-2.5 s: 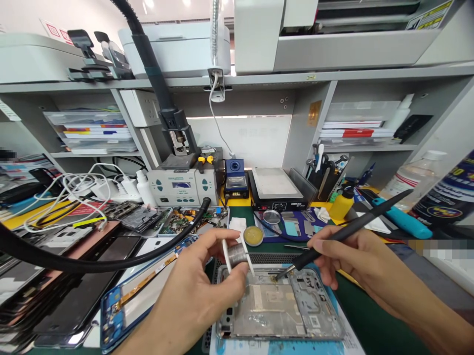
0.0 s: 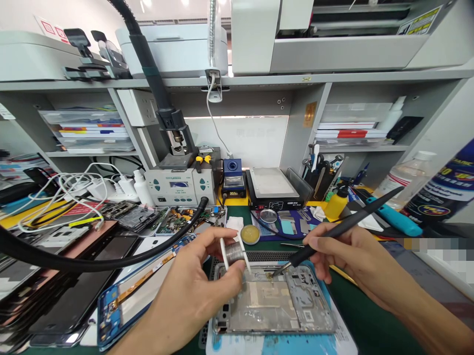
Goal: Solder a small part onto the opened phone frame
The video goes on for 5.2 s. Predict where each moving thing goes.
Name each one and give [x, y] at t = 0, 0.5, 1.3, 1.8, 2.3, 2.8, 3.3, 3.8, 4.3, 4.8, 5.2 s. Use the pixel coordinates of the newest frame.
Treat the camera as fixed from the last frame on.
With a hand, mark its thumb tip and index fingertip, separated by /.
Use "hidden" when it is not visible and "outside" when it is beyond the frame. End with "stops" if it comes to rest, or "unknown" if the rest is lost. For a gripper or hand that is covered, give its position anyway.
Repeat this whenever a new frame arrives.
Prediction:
white spool of solder wire: [234, 252] [235, 254] [235, 254] [239, 255] [240, 255] [241, 255] [240, 254] [241, 255] stops
left hand: [244, 261]/[237, 239] [241, 258]/[238, 238] [246, 261]/[240, 239] [250, 262]/[242, 239] [252, 263]/[244, 239] stops

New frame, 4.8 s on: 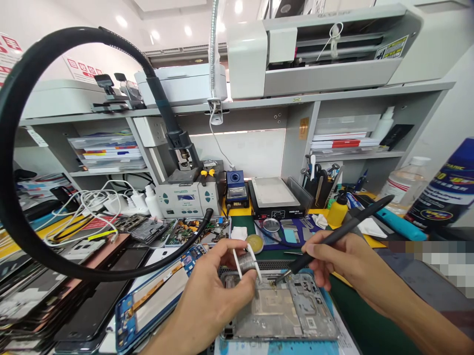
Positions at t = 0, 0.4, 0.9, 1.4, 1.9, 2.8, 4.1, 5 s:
left hand: [251, 268]/[248, 249] [254, 270]/[249, 249] [254, 271]/[251, 250] [256, 272]/[254, 251] [257, 271]/[254, 251] [258, 272]/[253, 252] [261, 274]/[258, 253] [263, 275]/[258, 253]

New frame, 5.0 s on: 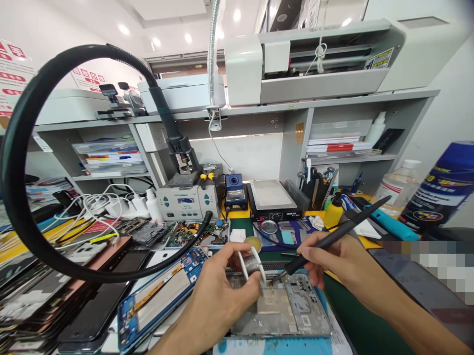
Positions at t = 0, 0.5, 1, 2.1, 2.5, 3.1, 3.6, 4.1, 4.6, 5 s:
black soldering iron: [328, 241] [329, 241] [331, 241] [332, 241] [333, 243] [335, 243] stops

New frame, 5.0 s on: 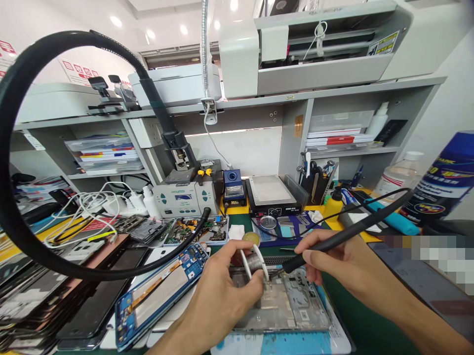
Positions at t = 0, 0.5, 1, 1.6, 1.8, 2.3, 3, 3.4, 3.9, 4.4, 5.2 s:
white spool of solder wire: [254, 263] [255, 264] [255, 262] [253, 261] [252, 261] [251, 261] [237, 251] [232, 251] [269, 262] [287, 269] [292, 274]
black soldering iron: [337, 240] [338, 239] [340, 239] [344, 243] [350, 246] [351, 246] [344, 236] [357, 227] [364, 246] [378, 249] [376, 259]
left hand: [261, 272]/[256, 252] [261, 271]/[257, 251] [261, 270]/[257, 251] [259, 269]/[255, 248] [259, 268]/[257, 249] [257, 268]/[255, 248] [240, 244]/[236, 232] [232, 236]/[235, 231] [273, 253]/[256, 245] [293, 255]/[271, 247] [300, 264]/[270, 252]
right hand: [299, 250]/[299, 255] [298, 248]/[298, 254] [298, 248]/[299, 256] [301, 254]/[300, 261] [304, 259]/[301, 264] [302, 260]/[300, 265] [303, 243]/[305, 254] [318, 220]/[304, 218] [322, 243]/[309, 223] [328, 252]/[315, 224] [325, 253]/[308, 231]

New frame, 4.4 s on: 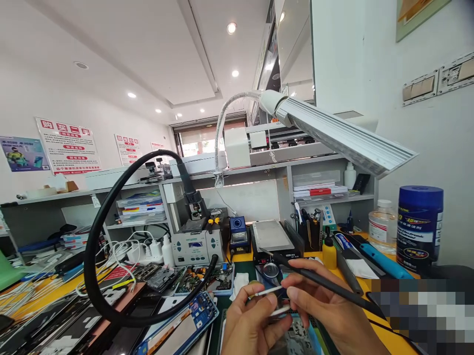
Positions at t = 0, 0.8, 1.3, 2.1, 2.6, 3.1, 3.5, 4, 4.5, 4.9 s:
white spool of solder wire: [271, 303] [274, 306] [265, 316] [219, 284] [227, 295] [226, 299] [237, 307] [239, 313] stops
black soldering iron: [321, 280] [323, 289] [325, 289] [322, 275] [313, 278] [316, 278] [315, 278] [313, 281] stops
left hand: [276, 291]/[264, 288] [279, 297]/[263, 292] [268, 303]/[265, 299] [222, 277]/[218, 269] [235, 294]/[231, 275] [232, 299]/[230, 279] [242, 313]/[245, 283] [242, 320]/[248, 288] [238, 320]/[247, 289] [238, 319]/[247, 289]
right hand: [289, 282]/[288, 264] [288, 283]/[284, 271] [290, 284]/[287, 269] [302, 270]/[300, 272] [299, 275]/[299, 286] [301, 270]/[310, 285] [297, 268]/[310, 289] [295, 274]/[309, 298] [293, 275]/[307, 300] [290, 275]/[306, 303]

